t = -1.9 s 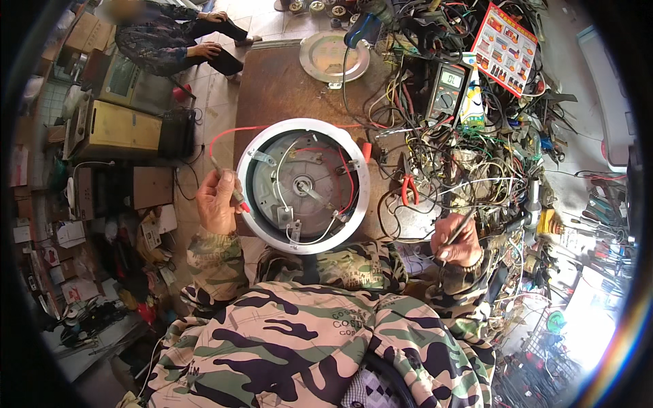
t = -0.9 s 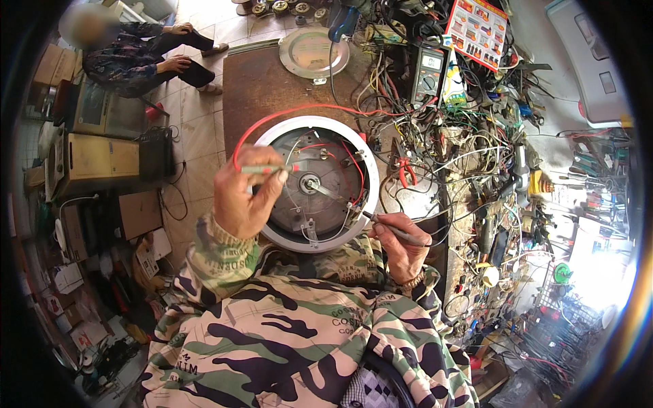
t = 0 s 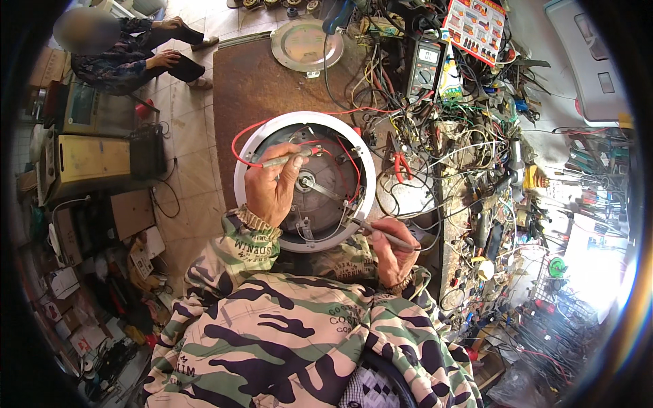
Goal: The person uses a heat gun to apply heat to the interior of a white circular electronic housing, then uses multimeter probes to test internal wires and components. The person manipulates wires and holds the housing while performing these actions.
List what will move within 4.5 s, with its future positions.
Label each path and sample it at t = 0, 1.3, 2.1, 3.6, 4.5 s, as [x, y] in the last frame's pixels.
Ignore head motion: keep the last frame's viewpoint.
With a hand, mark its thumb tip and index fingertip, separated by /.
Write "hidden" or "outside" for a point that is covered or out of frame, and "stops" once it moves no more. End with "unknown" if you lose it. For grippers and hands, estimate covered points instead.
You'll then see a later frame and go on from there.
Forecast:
multimeter probe with red lead: [286, 159] [255, 151] [291, 156] [244, 159] [246, 158]
multimeter probe with black lead: [386, 237] [384, 206] [380, 204] [309, 147] [314, 151]
left hand: [298, 158]/[297, 150] [265, 148]/[266, 138] [301, 156]/[300, 145] [252, 157]/[259, 153] [254, 157]/[259, 152]
right hand: [374, 231]/[372, 223] [367, 203]/[369, 194] [365, 201]/[363, 190] [312, 153]/[314, 148] [311, 152]/[312, 144]

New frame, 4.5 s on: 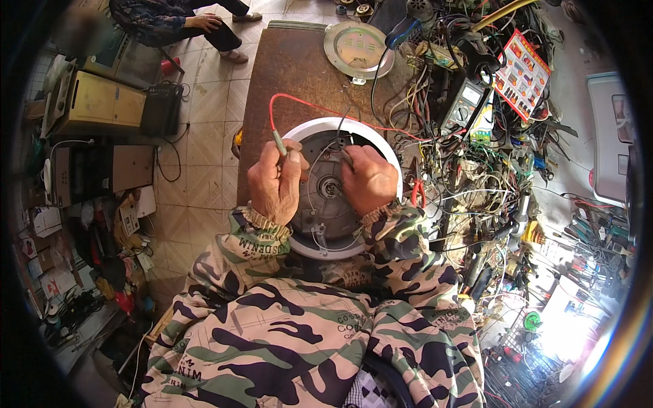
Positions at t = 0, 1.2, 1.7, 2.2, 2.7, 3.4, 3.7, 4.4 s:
multimeter probe with red lead: [283, 149] [327, 163] [338, 175] [339, 178] [340, 176] [333, 178] stops
multimeter probe with black lead: [348, 159] [375, 232] [374, 230] [383, 238] [360, 229] [354, 230] [354, 231] [340, 232]
left hand: [293, 151]/[297, 146] [336, 163]/[332, 156] [344, 174]/[348, 158] stops
right hand: [345, 160]/[348, 152] [370, 233]/[369, 217] [371, 232]/[369, 217] [375, 235]/[377, 223] [350, 227]/[357, 214] [346, 227]/[352, 216] [347, 227]/[354, 216] [339, 237]/[340, 217]

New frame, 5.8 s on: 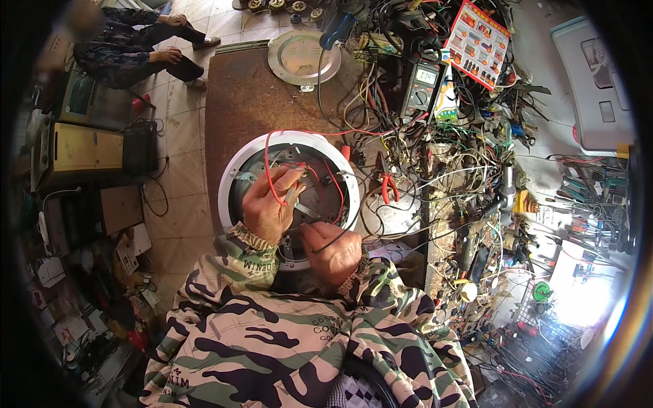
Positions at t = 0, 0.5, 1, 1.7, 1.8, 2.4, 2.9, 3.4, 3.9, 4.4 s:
white round rice cooker housing: [291, 200] [291, 200] [291, 200] [291, 200] [291, 200] [291, 200] [291, 200] [292, 197] [274, 207] [296, 218]
multimeter probe with red lead: [292, 188] [294, 187] [298, 193] [285, 192] [284, 191] [278, 183] [256, 188] [239, 177] [207, 230] [244, 246]
multimeter probe with black lead: [307, 242] [343, 249] [380, 255] [368, 232] [367, 235] [387, 245] [384, 247] hidden hidden hidden
left hand: [298, 186]/[299, 169] [299, 187]/[300, 168] [303, 191]/[305, 170] [295, 193]/[295, 173] [294, 194]/[293, 172] [286, 183]/[284, 170] [264, 189]/[267, 184] [243, 180]/[247, 171] [213, 238]/[227, 222] [246, 256]/[254, 236]
right hand: [306, 239]/[304, 228] [309, 252]/[306, 240] [371, 251]/[371, 245] [355, 229]/[355, 227] [355, 230]/[355, 227] [376, 238]/[374, 235] [388, 238]/[380, 239] [394, 217]/[380, 231] [400, 199]/[384, 214] [397, 185]/[379, 173]

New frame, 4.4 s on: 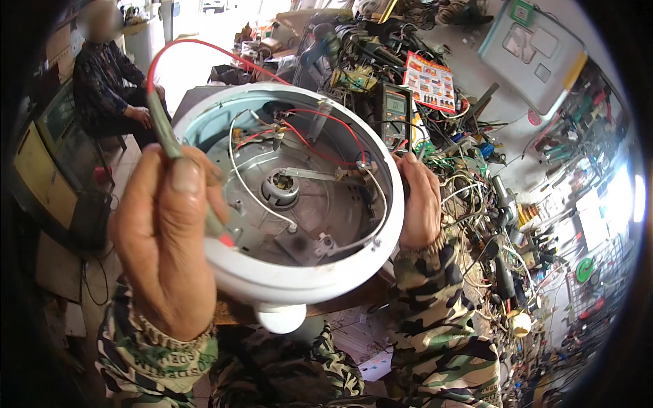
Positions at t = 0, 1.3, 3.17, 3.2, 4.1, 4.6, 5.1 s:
white round rice cooker housing: [284, 194] [283, 224] [283, 224] [283, 224] [283, 224] [310, 215] [295, 208]
multimeter probe with red lead: [182, 163] [208, 146] [235, 141] [237, 143] [183, 186] [175, 192] [134, 176]
multimeter probe with black lead: hidden [474, 215] [401, 180] [399, 181] hidden hidden hidden
left hand: [180, 154]/[206, 176] [233, 171]/[215, 174] [240, 172]/[226, 162] [239, 172]/[227, 163] [197, 189]/[205, 180] [184, 191]/[196, 176] [133, 176]/[159, 160]
right hand: [415, 153]/[386, 156] [450, 202]/[455, 183] [379, 181]/[378, 170] [389, 178]/[388, 169] [405, 182]/[414, 188] [401, 199]/[382, 180] [387, 236]/[380, 205]

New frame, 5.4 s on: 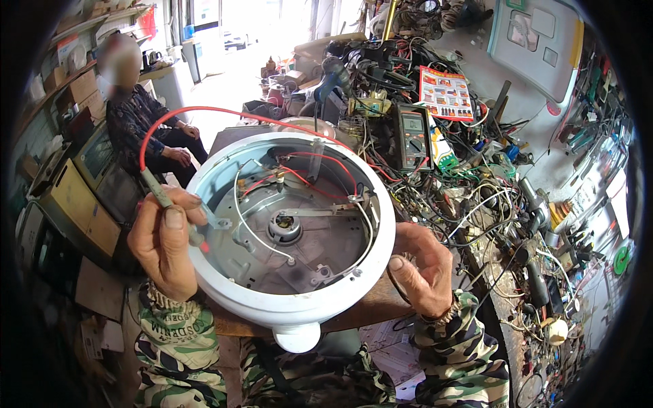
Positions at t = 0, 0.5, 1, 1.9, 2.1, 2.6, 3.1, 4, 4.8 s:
white round rice cooker housing: [288, 230] [277, 223] [271, 219] [273, 227] stops
multimeter probe with red lead: [172, 209] [176, 219] [181, 166] hidden hidden hidden hidden hidden hidden
left hand: [170, 211]/[189, 199] [176, 220]/[193, 205] [165, 157]/[185, 154] [237, 110]/[226, 97] [254, 173]/[249, 168] [259, 196]/[249, 195] [261, 193]/[237, 198] [255, 196]/[238, 194] [258, 197]/[242, 196]
right hand: [387, 261]/[390, 230] [398, 248]/[386, 225] [360, 294]/[373, 252] [381, 314]/[385, 290] [373, 307]/[375, 288] [372, 303]/[373, 288] stops

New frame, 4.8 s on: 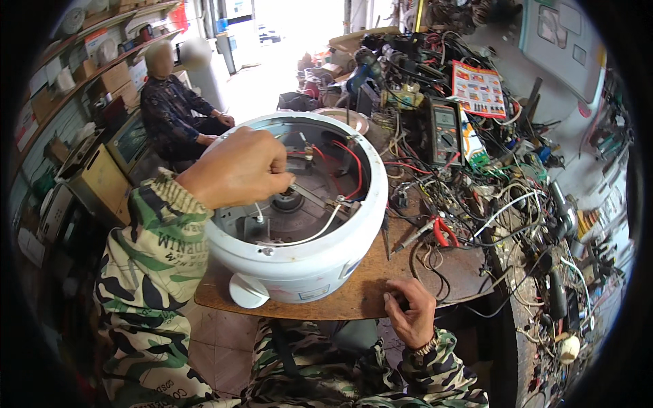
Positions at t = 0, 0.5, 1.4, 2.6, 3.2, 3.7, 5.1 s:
white round rice cooker housing: [294, 204] [304, 196] [297, 217] [308, 242] [305, 251] [302, 237] [289, 195]
multimeter probe with black lead: [386, 233] [386, 233] hidden hidden hidden hidden [446, 282]
left hand: [282, 179]/[267, 178] [277, 186]/[278, 180] [221, 196]/[209, 158] [211, 207]/[209, 185] [207, 215]/[201, 193] [209, 200]/[210, 185] [215, 203]/[218, 178]
right hand: [386, 297]/[388, 284] [388, 299]/[392, 286] [415, 255]/[416, 260] [368, 267]/[411, 256] [369, 288]/[409, 264] [365, 274]/[405, 251] [453, 272]/[452, 276]

